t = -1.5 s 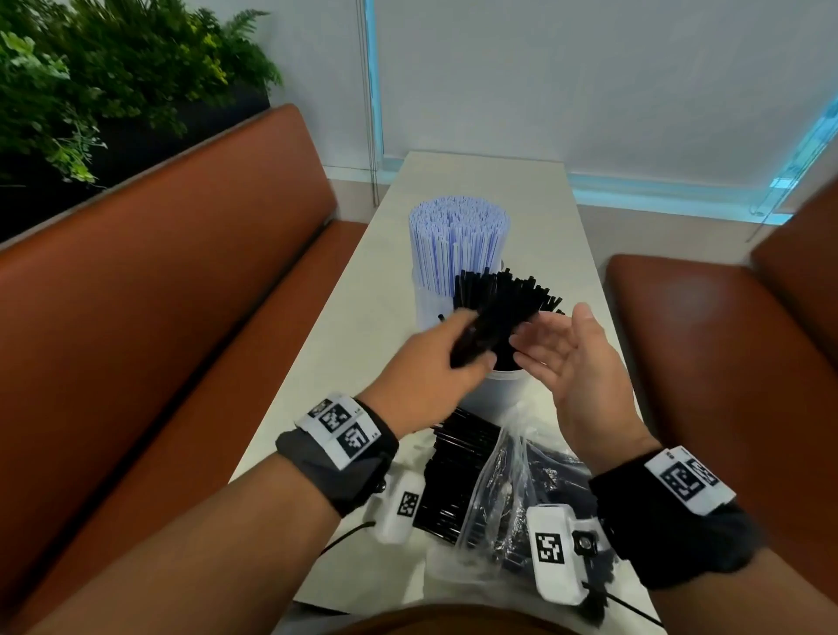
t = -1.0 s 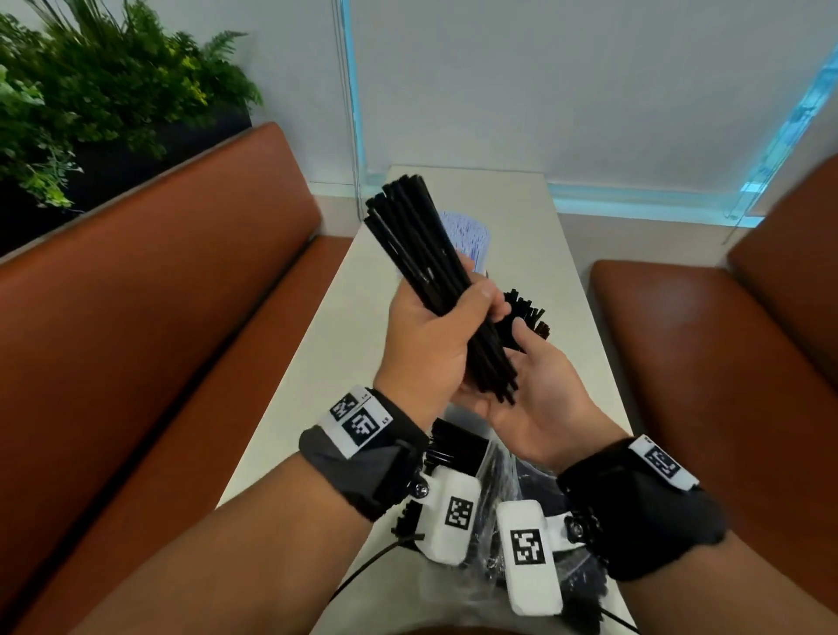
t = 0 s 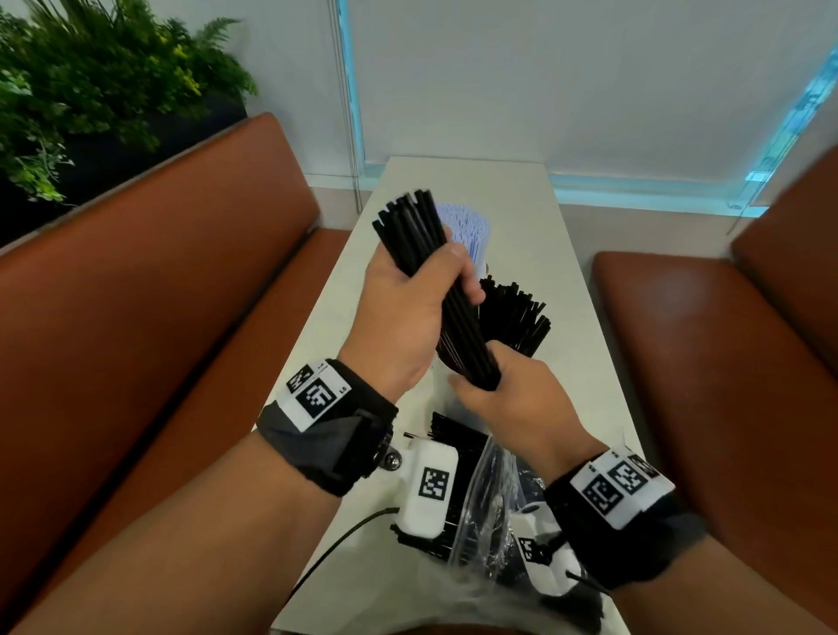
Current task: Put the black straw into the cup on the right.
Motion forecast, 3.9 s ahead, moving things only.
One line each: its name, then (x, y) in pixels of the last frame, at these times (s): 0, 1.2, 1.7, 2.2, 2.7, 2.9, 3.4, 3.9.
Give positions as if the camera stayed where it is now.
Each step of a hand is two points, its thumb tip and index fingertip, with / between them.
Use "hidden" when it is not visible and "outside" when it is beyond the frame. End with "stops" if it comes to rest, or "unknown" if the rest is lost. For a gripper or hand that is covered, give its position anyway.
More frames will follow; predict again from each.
clear plastic bag of black straws: (495, 508) (495, 508) (495, 508) (495, 508) (495, 508) (495, 508) (499, 525) (502, 523)
left hand: (458, 253)/(449, 245) (536, 349)/(502, 268) (535, 337)/(529, 275) (534, 330)/(538, 279) (520, 326)/(517, 276) (510, 313)/(504, 285) (487, 478)/(492, 440) (453, 441)/(459, 431)
right hand: (452, 378)/(475, 379) (485, 392)/(471, 401) (473, 388)/(478, 386) (475, 391)/(477, 391) (473, 386)/(489, 394) (481, 386)/(481, 375) (499, 445)/(510, 444) (509, 426)/(495, 420)

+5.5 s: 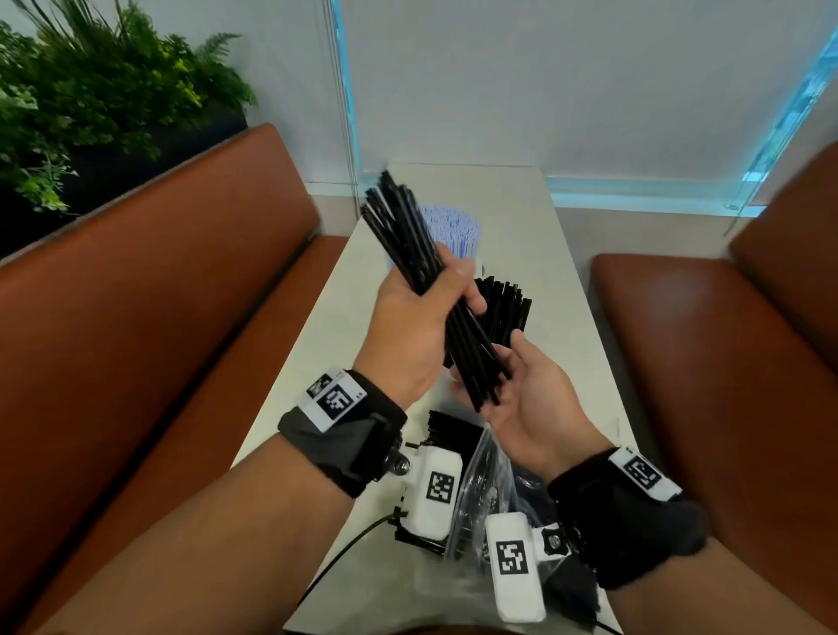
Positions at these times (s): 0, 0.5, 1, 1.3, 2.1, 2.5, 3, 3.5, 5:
bundle of black straws: (439, 288) (444, 283) (417, 267) (440, 302) hidden hidden hidden hidden hidden
clear plastic bag of black straws: (495, 498) (495, 498) (495, 498) (495, 498) (495, 498) (495, 498) (495, 518) (501, 516) (489, 506)
left hand: (470, 269)/(463, 271) (476, 274)/(468, 272) (425, 226)/(412, 218) (460, 303)/(449, 306) (479, 340)/(466, 288) (409, 330)/(398, 333) (484, 475)/(479, 447) (479, 458)/(481, 438) (441, 247)/(431, 246)
right hand: (513, 331)/(467, 346) (449, 369)/(463, 378) (466, 391)/(477, 387) (468, 382)/(484, 391) (469, 381)/(483, 387) (475, 398)/(498, 411) (486, 441)/(498, 450) (495, 423)/(499, 406) (518, 332)/(473, 351)

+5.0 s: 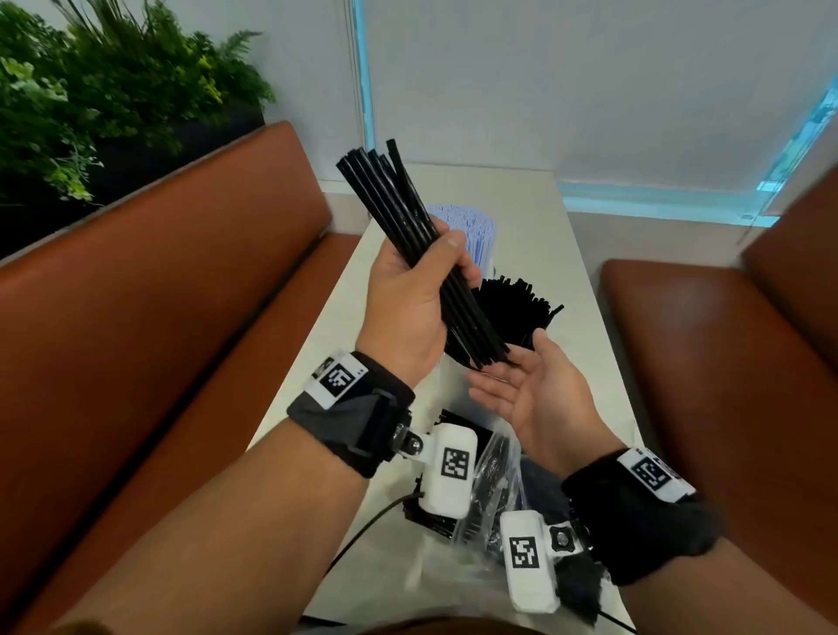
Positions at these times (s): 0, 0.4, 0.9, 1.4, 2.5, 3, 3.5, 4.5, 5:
bundle of black straws: (427, 257) (458, 287) (454, 287) (449, 278) hidden hidden hidden hidden hidden
bundle of black straws: hidden hidden hidden hidden hidden hidden hidden (436, 428) (461, 363)
clear plastic bag of black straws: (498, 495) (498, 495) (498, 495) (498, 495) (498, 495) (497, 508) (514, 513) (501, 498) (501, 498)
left hand: (462, 243)/(454, 241) (488, 277)/(478, 271) (467, 246)/(463, 238) (473, 273)/(463, 283) (520, 310)/(509, 276) (446, 400)/(444, 406) (488, 460)/(498, 451) (423, 443)/(434, 420) (467, 378)/(473, 363)
right hand: (532, 330)/(486, 348) (511, 330)/(477, 338) (467, 375)/(482, 369) (487, 376)/(506, 384) (490, 378)/(495, 374) (497, 432)/(524, 444) (505, 418)/(527, 435) (481, 378)/(463, 388) (539, 344)/(502, 352)

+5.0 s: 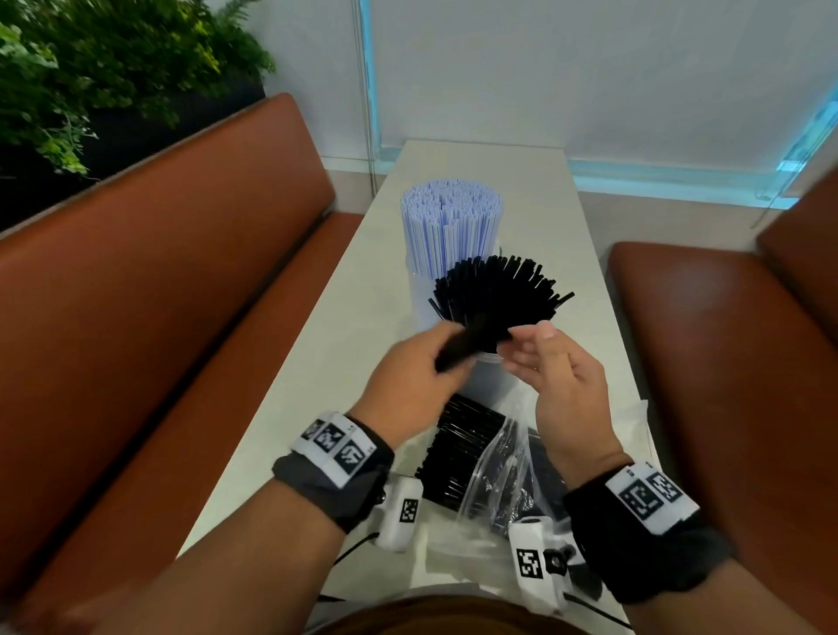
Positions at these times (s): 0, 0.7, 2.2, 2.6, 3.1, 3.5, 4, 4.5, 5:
bundle of black straws: (465, 344) (445, 311) (466, 289) hidden hidden hidden hidden hidden hidden
clear plastic bag of black straws: (504, 478) (504, 478) (504, 478) (504, 478) (504, 478) (504, 478) (507, 492) (517, 490) (512, 485)
left hand: (470, 360)/(477, 345) (465, 295)/(459, 282) (504, 299)/(475, 269) (501, 284)/(491, 259) (509, 301)/(493, 274) (462, 288)/(451, 273) (492, 449)/(503, 426) (494, 433)/(500, 410) (392, 408)/(395, 393)
right hand: (547, 325)/(508, 333) (508, 344)/(481, 349) (497, 359)/(500, 357) (496, 358)/(499, 354) (496, 358)/(500, 358) (507, 361)/(529, 383) (507, 400)/(522, 421) (510, 389)/(525, 417) (515, 389)/(513, 390)

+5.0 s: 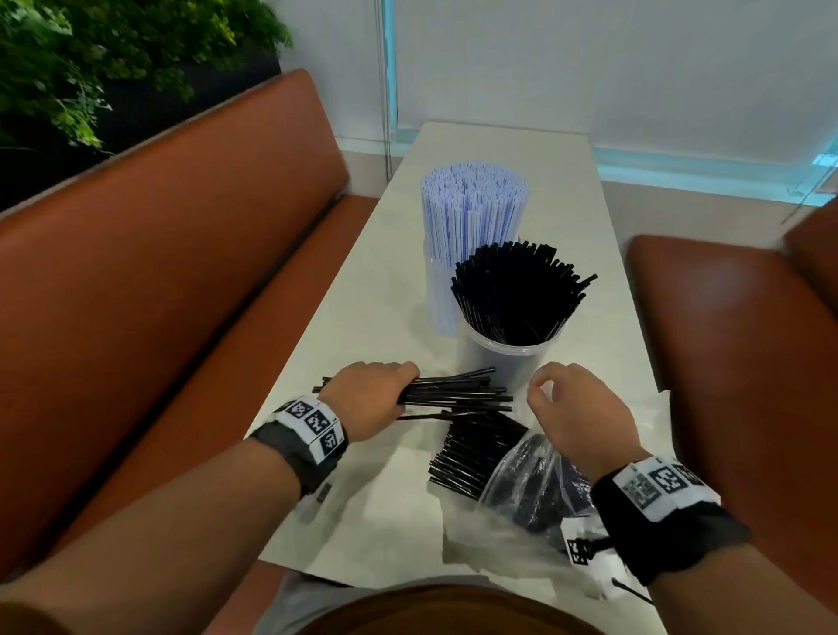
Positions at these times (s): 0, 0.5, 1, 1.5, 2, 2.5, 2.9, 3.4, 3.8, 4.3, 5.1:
bundle of black straws: (422, 390) (482, 375) (456, 279) (479, 280) (458, 302) (454, 250) (453, 235) (462, 245) hidden hidden hidden
single black straw: (422, 416) (423, 417) (426, 419) (426, 419) (426, 419) (426, 419) (426, 419) hidden hidden hidden (387, 376)
left hand: (406, 398)/(408, 383) (478, 388)/(485, 368) (493, 260)/(494, 225) (510, 261)/(494, 228) (478, 268)/(477, 239) (460, 199)/(449, 192) (449, 183)/(441, 182) (489, 241)/(481, 246) (529, 256)/(476, 196) (553, 309)/(543, 254) (412, 383)/(423, 385)
right hand: (533, 384)/(531, 385) (564, 330)/(529, 330) (557, 328)/(508, 353) (541, 317)/(495, 333) (463, 397)/(482, 394) (517, 358)/(526, 349) (518, 351)/(528, 356) (518, 351)/(529, 357) (517, 351)/(529, 356) (521, 354)/(521, 345) (541, 404)/(553, 414)

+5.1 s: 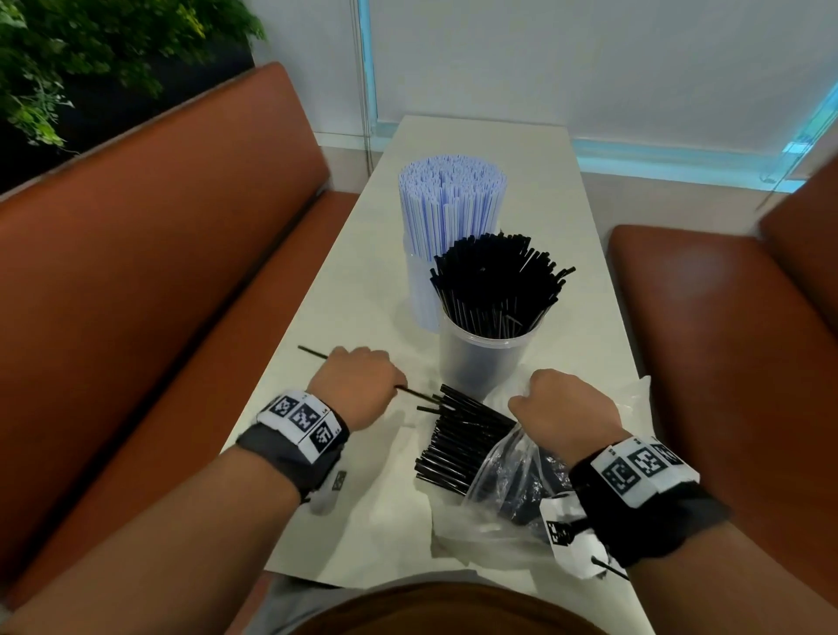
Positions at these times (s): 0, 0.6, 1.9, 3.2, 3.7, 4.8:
bundle of black straws: hidden hidden (458, 376) (466, 282) (434, 263) hidden
single black straw: (369, 374) (429, 393) hidden hidden hidden hidden
left hand: (396, 380)/(407, 382) (502, 437)/(498, 420) (467, 389)/(470, 365) (504, 274)/(496, 264) (455, 224)/(449, 213) (525, 246)/(475, 179)
right hand: (524, 396)/(536, 406) (530, 383)/(541, 398) (525, 332)/(500, 338) (455, 380)/(467, 357) (498, 384)/(493, 346) (501, 346)/(512, 345)

